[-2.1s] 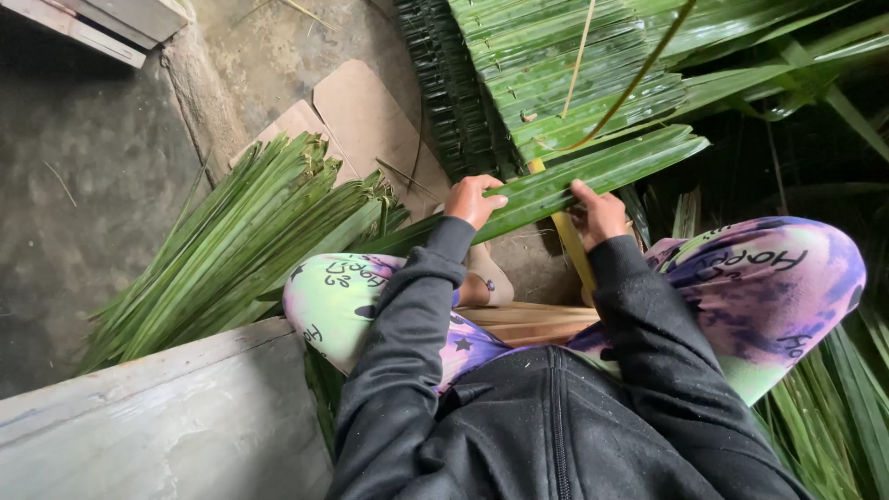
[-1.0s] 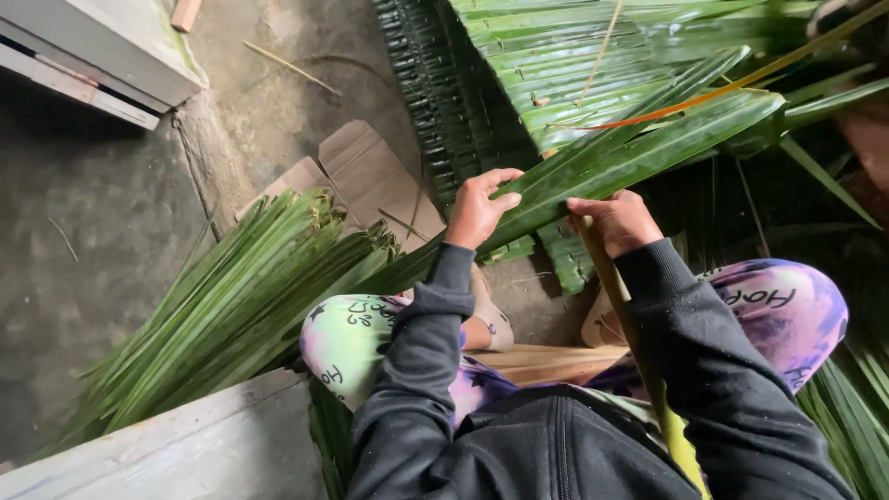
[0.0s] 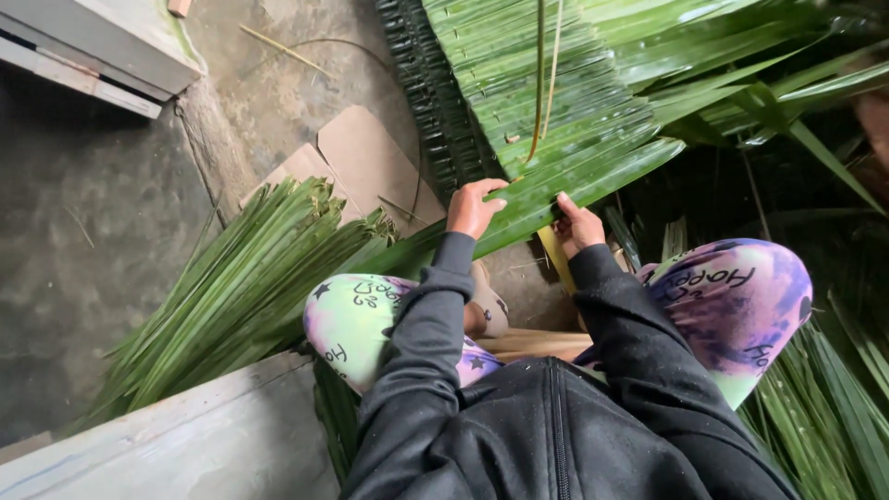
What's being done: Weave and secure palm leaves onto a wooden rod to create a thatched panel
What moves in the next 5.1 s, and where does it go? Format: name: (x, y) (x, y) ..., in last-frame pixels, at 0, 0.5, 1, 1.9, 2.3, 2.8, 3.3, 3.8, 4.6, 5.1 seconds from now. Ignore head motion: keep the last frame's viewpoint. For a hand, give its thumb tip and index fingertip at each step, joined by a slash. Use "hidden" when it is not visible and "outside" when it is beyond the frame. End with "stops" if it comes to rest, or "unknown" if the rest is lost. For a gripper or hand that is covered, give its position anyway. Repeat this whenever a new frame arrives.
long green palm leaves: (528, 206) (526, 208) (530, 207) (524, 206) (531, 202) (527, 207) (511, 207) (512, 213) (534, 202) (573, 188)
left hand: (503, 206)/(505, 185) (508, 213)/(511, 194) (507, 211)/(508, 194) (506, 202)/(502, 193) (509, 203)/(504, 193) (510, 206)/(506, 196) (460, 170)/(469, 179) (466, 189)/(444, 142) (514, 209)/(498, 213) (522, 204)/(507, 208)

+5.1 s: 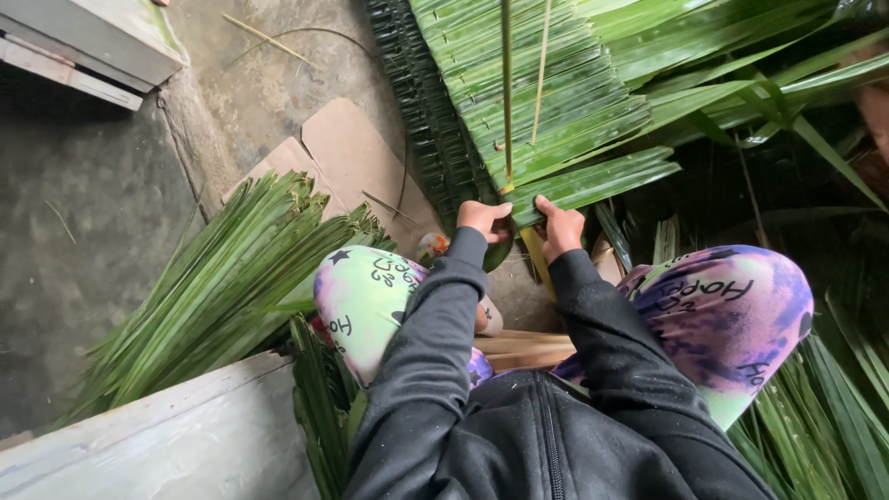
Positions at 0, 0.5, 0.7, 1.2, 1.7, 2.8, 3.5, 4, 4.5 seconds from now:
long green palm leaves: (563, 192) (574, 195) (576, 189) (642, 146) (649, 157) (634, 163) (641, 178) (640, 161) (632, 154)
left hand: (512, 206)/(497, 210) (532, 195)/(521, 198) (535, 188)/(523, 189) (527, 191)/(510, 190) (526, 192)/(516, 191) (524, 191)/(518, 196) (507, 179)/(507, 188) (505, 180)/(506, 186) (513, 186)/(517, 197)
right hand: (536, 192)/(550, 204) (541, 191)/(555, 210) (538, 193)/(552, 211) (584, 161)/(605, 157) (591, 150)/(592, 165) (597, 151)/(611, 167) (606, 152)/(609, 175) (598, 150)/(601, 170) (598, 140)/(603, 158)

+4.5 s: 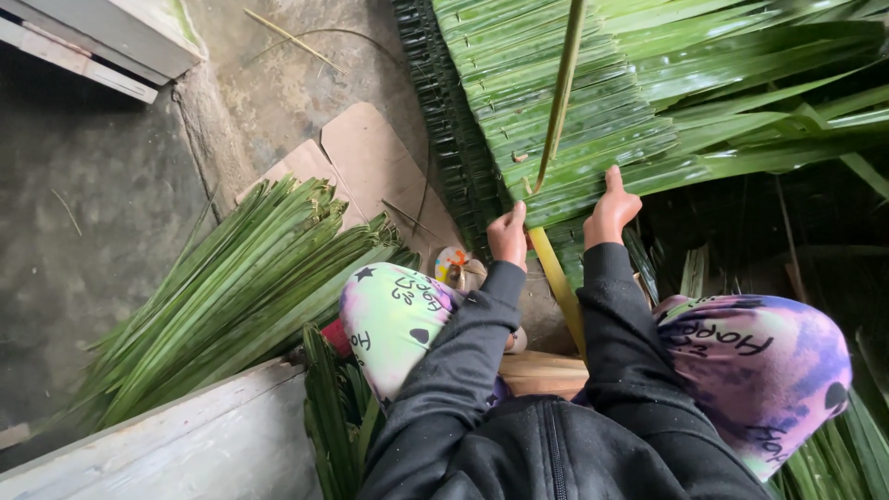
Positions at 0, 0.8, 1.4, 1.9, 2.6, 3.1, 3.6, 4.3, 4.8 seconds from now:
thin flexible binding strip: (564, 83) (564, 83) (564, 83) (564, 83) (564, 83) (400, 167) (435, 121) (622, 327) (618, 330)
left hand: (523, 202)/(526, 212) (529, 191)/(526, 197) (529, 196)/(524, 198) (520, 197)/(513, 201) (546, 147)/(541, 149) (493, 161)/(492, 159) (514, 181)/(512, 179) (519, 190)/(514, 193) (520, 182)/(512, 183)
right hand: (612, 161)/(616, 178) (608, 152)/(618, 178) (607, 155)/(605, 182) (535, 186)/(549, 201) (531, 185)/(544, 200) stops

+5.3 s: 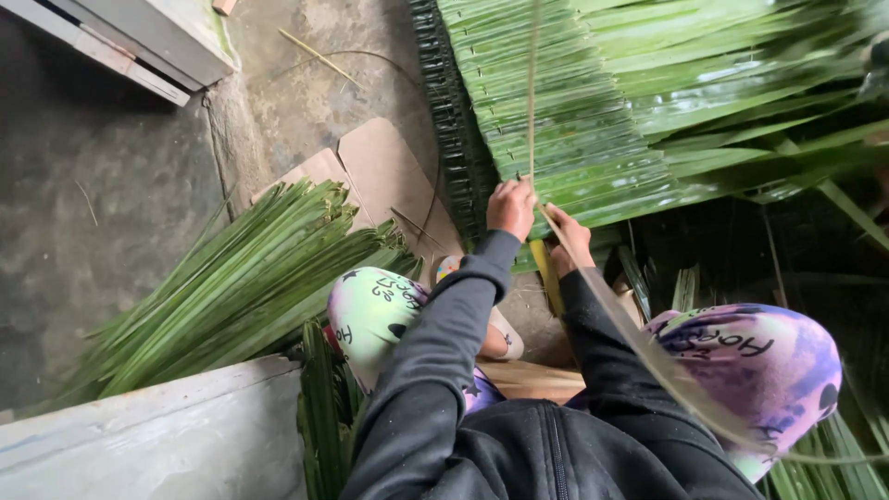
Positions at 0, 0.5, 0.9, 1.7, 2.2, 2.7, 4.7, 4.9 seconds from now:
thin flexible binding strip: (642, 347) (644, 300) (743, 267) (739, 305) (711, 350) (759, 300) (273, 218) (348, 158)
left hand: (537, 196)/(531, 194) (519, 217)/(529, 214) (520, 255)/(523, 252) (524, 237)/(530, 238) (524, 232)/(532, 237) (522, 238)/(527, 243) outside (228, 56)/(248, 56)

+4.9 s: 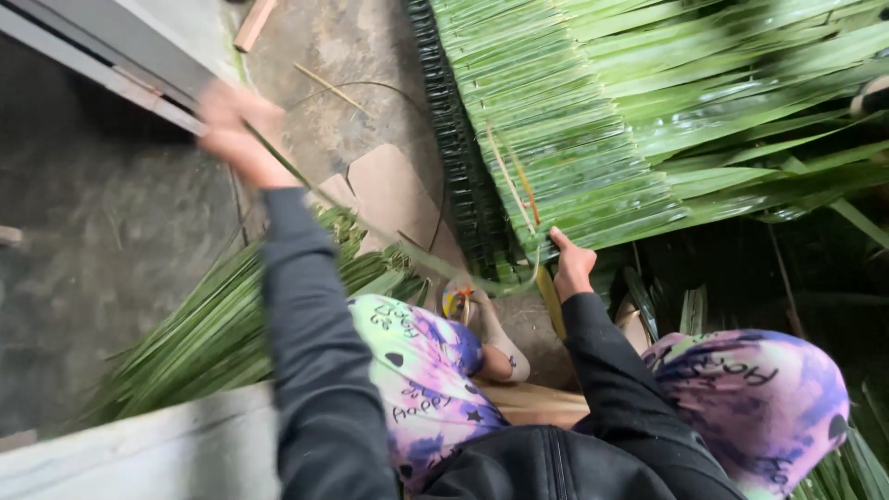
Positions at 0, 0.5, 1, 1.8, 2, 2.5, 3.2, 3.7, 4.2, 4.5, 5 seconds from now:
thin flexible binding strip: (347, 212) (486, 131) (521, 141) (507, 159) (512, 172) (572, 306) (684, 134) (728, 143) (673, 140) (694, 149) (664, 150)
left hand: (231, 105)/(250, 104) (517, 179)/(512, 174) (534, 185)/(533, 182) (518, 248)/(526, 241) (546, 258)/(549, 258) (655, 394)/(649, 372) (585, 230)/(570, 222) (522, 173)/(523, 180) (534, 230)/(553, 222) (536, 219)/(539, 206) (537, 238)/(533, 232)

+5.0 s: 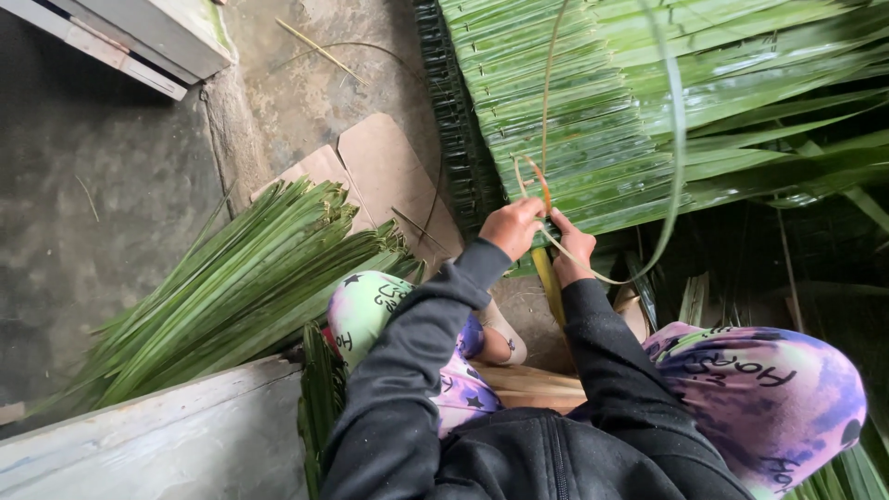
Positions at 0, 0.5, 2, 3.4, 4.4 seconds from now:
thin flexible binding strip: (679, 132) (714, 136) (612, 344) (624, 328) (610, 341)
left hand: (543, 222)/(540, 215) (535, 209)/(536, 212) (704, 439)/(685, 448) (619, 309)/(623, 288) (675, 413)/(667, 411)

